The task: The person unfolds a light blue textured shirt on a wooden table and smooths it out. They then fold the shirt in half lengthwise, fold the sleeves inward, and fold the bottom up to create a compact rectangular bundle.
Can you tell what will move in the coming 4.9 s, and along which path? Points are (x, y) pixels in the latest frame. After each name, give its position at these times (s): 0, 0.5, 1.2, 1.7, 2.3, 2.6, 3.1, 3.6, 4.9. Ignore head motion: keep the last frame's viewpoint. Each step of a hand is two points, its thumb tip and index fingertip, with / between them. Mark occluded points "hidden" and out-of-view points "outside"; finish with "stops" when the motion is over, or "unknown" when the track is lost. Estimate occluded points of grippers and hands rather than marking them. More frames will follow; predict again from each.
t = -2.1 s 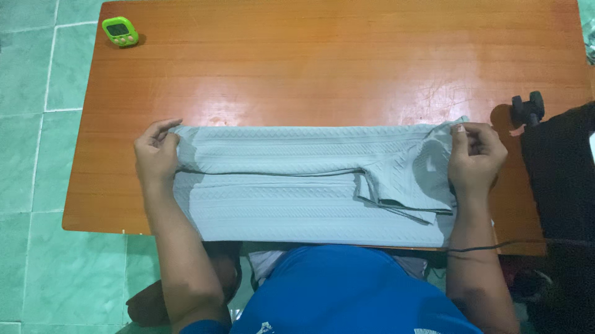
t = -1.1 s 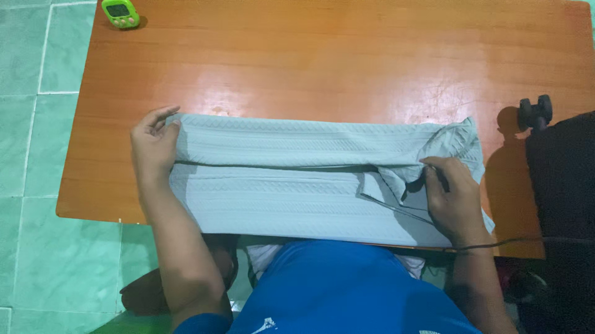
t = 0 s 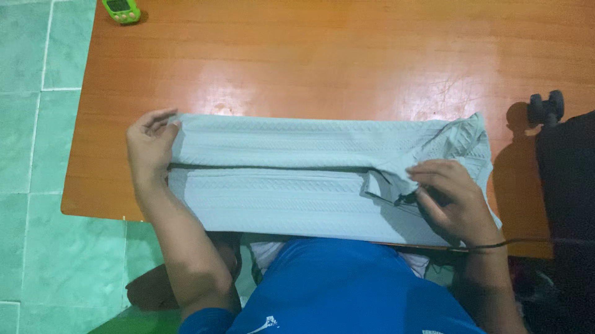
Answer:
left hand: (179, 125)/(175, 110) (177, 125)/(178, 113) (185, 121)/(178, 114) (178, 119)/(173, 112) (180, 124)/(172, 109) (180, 127)/(166, 105) (179, 127)/(165, 102) (180, 125)/(167, 104) (393, 200)/(416, 191)
right hand: (415, 193)/(409, 178) (466, 137)/(477, 130) (470, 131)/(485, 127) (489, 126)/(493, 118) (482, 133)/(491, 114) (482, 134)/(498, 109) (482, 138)/(543, 106) (499, 136)/(505, 126) (465, 199)/(466, 188)

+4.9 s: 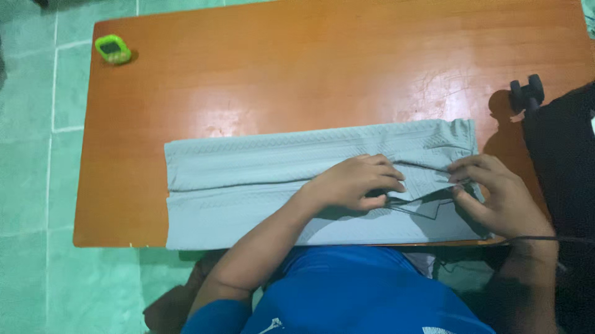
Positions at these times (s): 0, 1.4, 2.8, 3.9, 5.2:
left hand: (381, 200)/(401, 188) (374, 172)/(385, 148) (372, 143)/(375, 125) (364, 133)/(366, 121) (361, 134)/(363, 125)
right hand: (452, 192)/(452, 181) (454, 171)/(446, 138) (453, 141)/(448, 125) (481, 116)/(486, 100) (485, 111)/(487, 110)

